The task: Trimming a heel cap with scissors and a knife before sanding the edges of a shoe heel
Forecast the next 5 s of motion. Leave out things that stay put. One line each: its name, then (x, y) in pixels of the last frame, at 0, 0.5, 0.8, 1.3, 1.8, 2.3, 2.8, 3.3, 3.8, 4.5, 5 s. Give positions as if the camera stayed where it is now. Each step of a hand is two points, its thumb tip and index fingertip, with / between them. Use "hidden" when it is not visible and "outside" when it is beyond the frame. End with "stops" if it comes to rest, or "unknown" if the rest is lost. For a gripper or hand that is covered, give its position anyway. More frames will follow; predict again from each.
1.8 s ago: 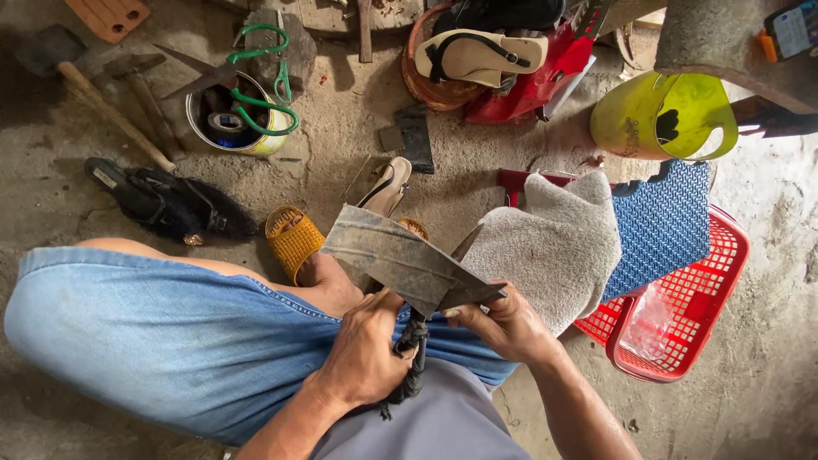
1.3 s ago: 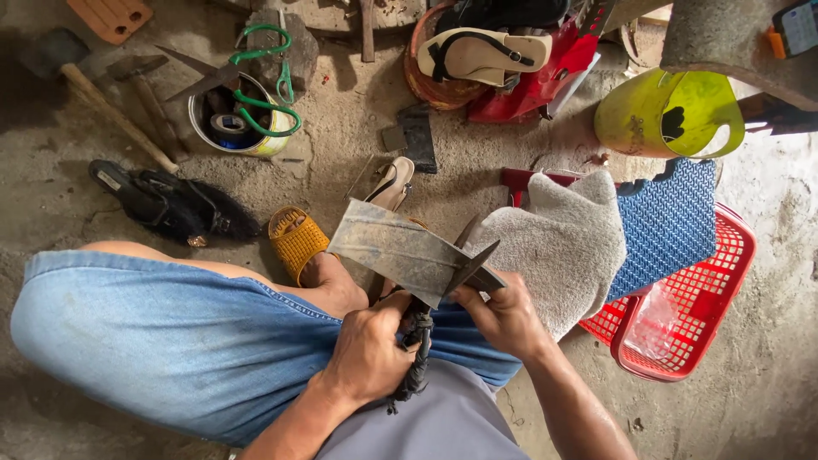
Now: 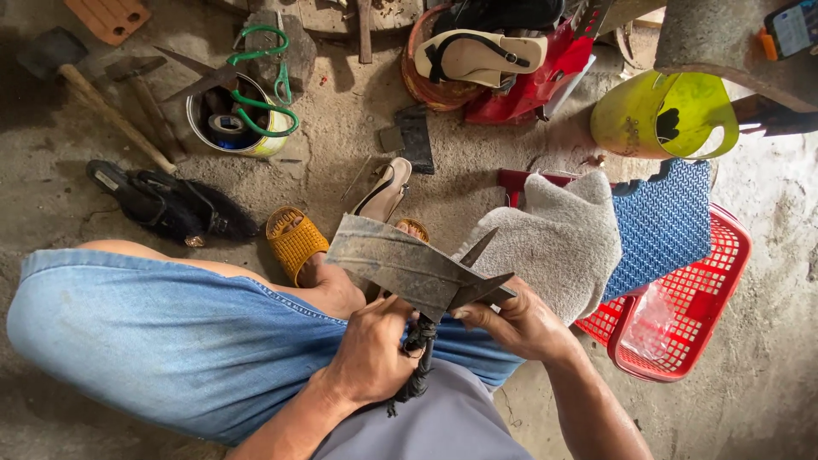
large shears with black wrapped handles: (428, 316) (420, 320) (423, 320) (424, 299) (422, 297) (420, 302) (420, 299) (420, 297) (420, 292) (421, 286) (416, 268)
long grey rubber sheet: (403, 266) (389, 265) (391, 269) (393, 249) (397, 247) (393, 255) (392, 252) (387, 242) (389, 242) (383, 232) (378, 206)
left hand: (418, 335)/(413, 327) (415, 341)/(409, 318) (422, 335)/(409, 322) (420, 334)/(410, 296) (414, 321)/(408, 292) (409, 327)/(411, 295) (412, 324)/(392, 326) (415, 315)/(412, 295) (414, 312)/(398, 295) (423, 301)/(388, 300) (410, 300)/(396, 286)
right hand: (462, 313)/(452, 308) (449, 321)/(438, 315) (449, 313)/(441, 309) (446, 280)/(443, 287) (448, 274)/(443, 277) (449, 283)/(435, 291) (450, 264)/(447, 262) (443, 275)/(437, 284) (446, 265)/(448, 276) (445, 253)/(441, 241) (438, 254)/(431, 265)

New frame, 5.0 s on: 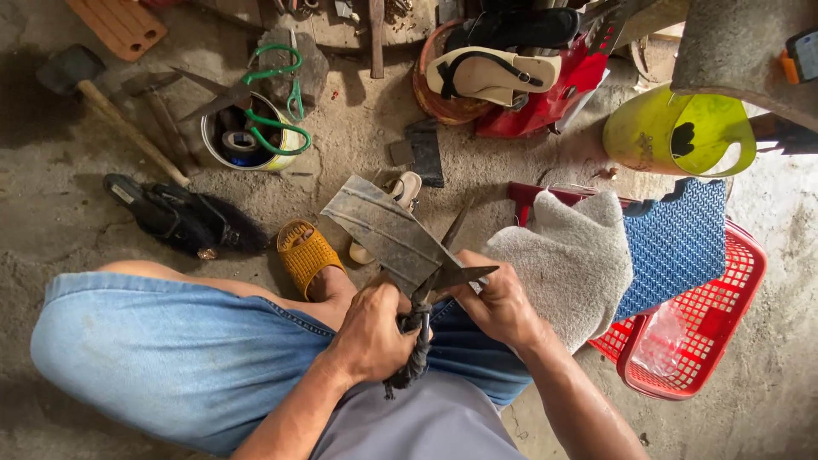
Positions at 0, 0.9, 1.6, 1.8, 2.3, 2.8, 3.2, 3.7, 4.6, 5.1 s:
large shears with black wrapped handles: (426, 291) (393, 277) (400, 285) (398, 272) (407, 256) (410, 251) (399, 247) (377, 244) (408, 272) (413, 274)
long grey rubber sheet: (390, 233) (374, 220) (358, 239) (353, 243) (376, 222) (366, 246) (348, 238) (343, 212) (333, 167) (333, 167)
small grey rubber heel cap piece: hidden hidden hidden hidden hidden hidden (443, 230) (478, 201) (477, 223) (468, 239)
left hand: (420, 324)/(406, 308) (389, 314)/(372, 299) (398, 317)/(396, 300) (393, 301)/(386, 298) (404, 291)/(396, 257) (426, 272)/(409, 258) (411, 269)/(403, 260) (400, 280)/(411, 225) (408, 316)/(409, 268) (408, 326)/(398, 261)
right hand: (449, 283)/(442, 292) (405, 269)/(398, 265) (413, 272)/(399, 268) (422, 251)/(418, 242) (437, 230)/(423, 234) (442, 234)/(436, 252) (434, 229)/(429, 243) (472, 206)/(468, 194) (467, 229)/(458, 229) (465, 246)/(460, 256)

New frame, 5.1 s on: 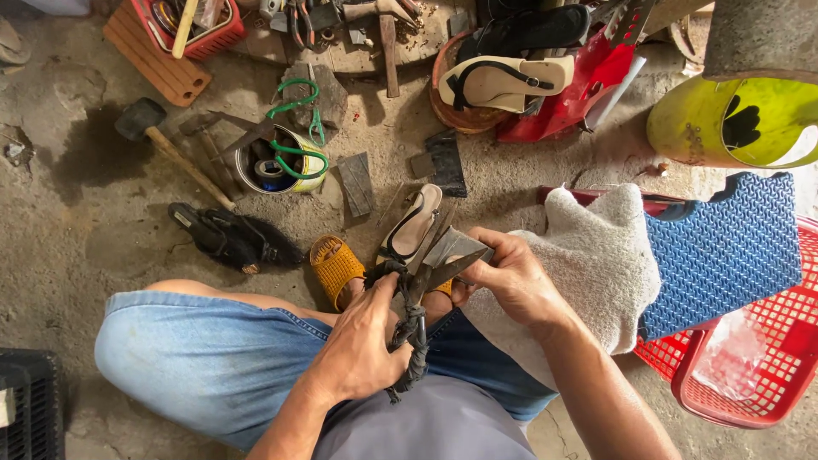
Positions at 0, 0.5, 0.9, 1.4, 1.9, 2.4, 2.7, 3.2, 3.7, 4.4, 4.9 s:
small grey rubber heel cap piece: (458, 254) (452, 255) (450, 254) (448, 255) (444, 259) (442, 263) (447, 254) (438, 260) (444, 264) stops
left hand: (408, 340)/(399, 276) (406, 349)/(400, 278) (406, 342)/(405, 277) (407, 335)/(410, 291) (411, 336)/(407, 296) (408, 334)/(408, 298) (414, 342)/(410, 280) (415, 327)/(403, 280) (410, 328)/(405, 303) (416, 328)/(405, 305) (419, 323)/(406, 282)
right hand: (452, 262)/(452, 271) (449, 271)/(444, 276) (444, 267)/(443, 280) (437, 268)/(441, 284) (434, 274)/(437, 285) (433, 279)/(431, 282) (444, 276)/(435, 277) (429, 278)/(434, 286) (431, 279)/(441, 292) (439, 285)/(442, 290) (441, 286)/(445, 289)

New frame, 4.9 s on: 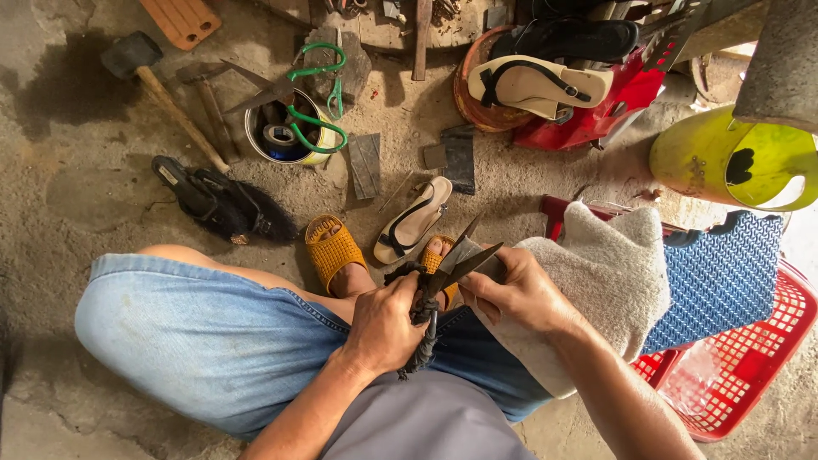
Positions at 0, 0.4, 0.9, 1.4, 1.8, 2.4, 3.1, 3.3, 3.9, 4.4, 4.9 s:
large shears with black wrapped handles: (433, 286) (428, 292) (434, 285) (432, 286) (437, 285) (437, 282) (443, 293) (444, 309) (451, 309) (453, 302) (447, 306)
small grey rubber heel cap piece: (476, 262) (471, 264) (475, 262) (469, 265) (478, 263) (477, 268) (489, 274) (489, 291) (494, 287) (503, 293) (497, 296)
left hand: (429, 318)/(420, 275) (429, 318)/(415, 300) (436, 314)/(423, 276) (435, 314)/(422, 265) (441, 311)/(428, 272) (441, 312)/(427, 268) (436, 339)/(444, 286) (435, 352)/(442, 306) (441, 357)/(440, 292) (447, 332)/(445, 288) (443, 340)/(450, 301)
right hand: (464, 285)/(469, 289) (458, 283)/(464, 290) (464, 285)/(469, 290) (458, 291)/(464, 294) (462, 285)/(469, 290) (456, 284)/(466, 292) (474, 286)/(473, 278) (474, 304)/(467, 296) (497, 300)/(488, 315) (491, 307)/(487, 312) (487, 303)/(486, 316)

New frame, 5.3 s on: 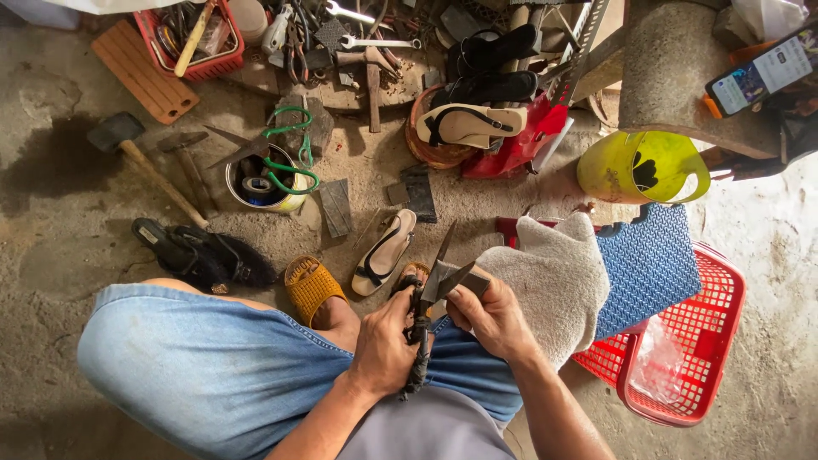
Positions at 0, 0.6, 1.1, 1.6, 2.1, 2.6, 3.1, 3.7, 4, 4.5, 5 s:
left hand: (425, 328)/(420, 284) (414, 335)/(423, 290) (420, 325)/(414, 311) (423, 343)/(422, 291) (422, 331)/(417, 315) (424, 358)/(415, 293) (428, 342)/(426, 318) (423, 341)/(425, 326) (429, 340)/(420, 331) (431, 338)/(423, 298) (424, 342)/(425, 316)
right hand: (452, 288)/(452, 302) (446, 276)/(446, 293) (448, 284)/(446, 294) (453, 298)/(451, 309) (455, 299)/(458, 317) (459, 295)/(455, 306) (457, 287)/(461, 308) (458, 304)/(454, 313) (460, 297)/(465, 318) (458, 301)/(460, 314) (451, 297)/(450, 311)

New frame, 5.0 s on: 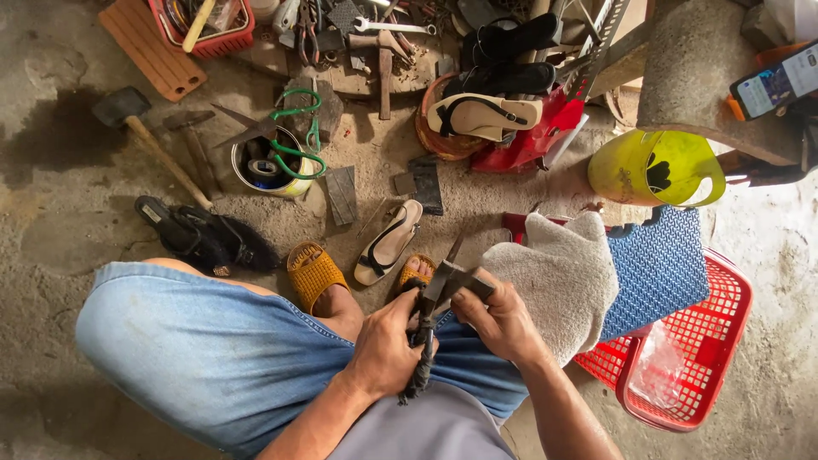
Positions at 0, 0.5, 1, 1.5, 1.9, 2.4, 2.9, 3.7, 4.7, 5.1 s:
left hand: (426, 336)/(428, 310) (432, 329)/(434, 307) (433, 326)/(435, 304) (433, 320)/(433, 305) (430, 328)/(423, 322) (435, 328)/(428, 315) (424, 333)/(431, 281) (428, 325)/(414, 317) (429, 322)/(423, 277) (425, 309)/(417, 304)
right hand: (457, 292)/(455, 306) (462, 285)/(466, 300) (462, 277)/(469, 297) (462, 287)/(459, 296) (459, 283)/(462, 283) (461, 292)/(453, 292) (454, 278)/(445, 289) (455, 281)/(450, 284) (453, 294)/(449, 299) (454, 280)/(446, 274)

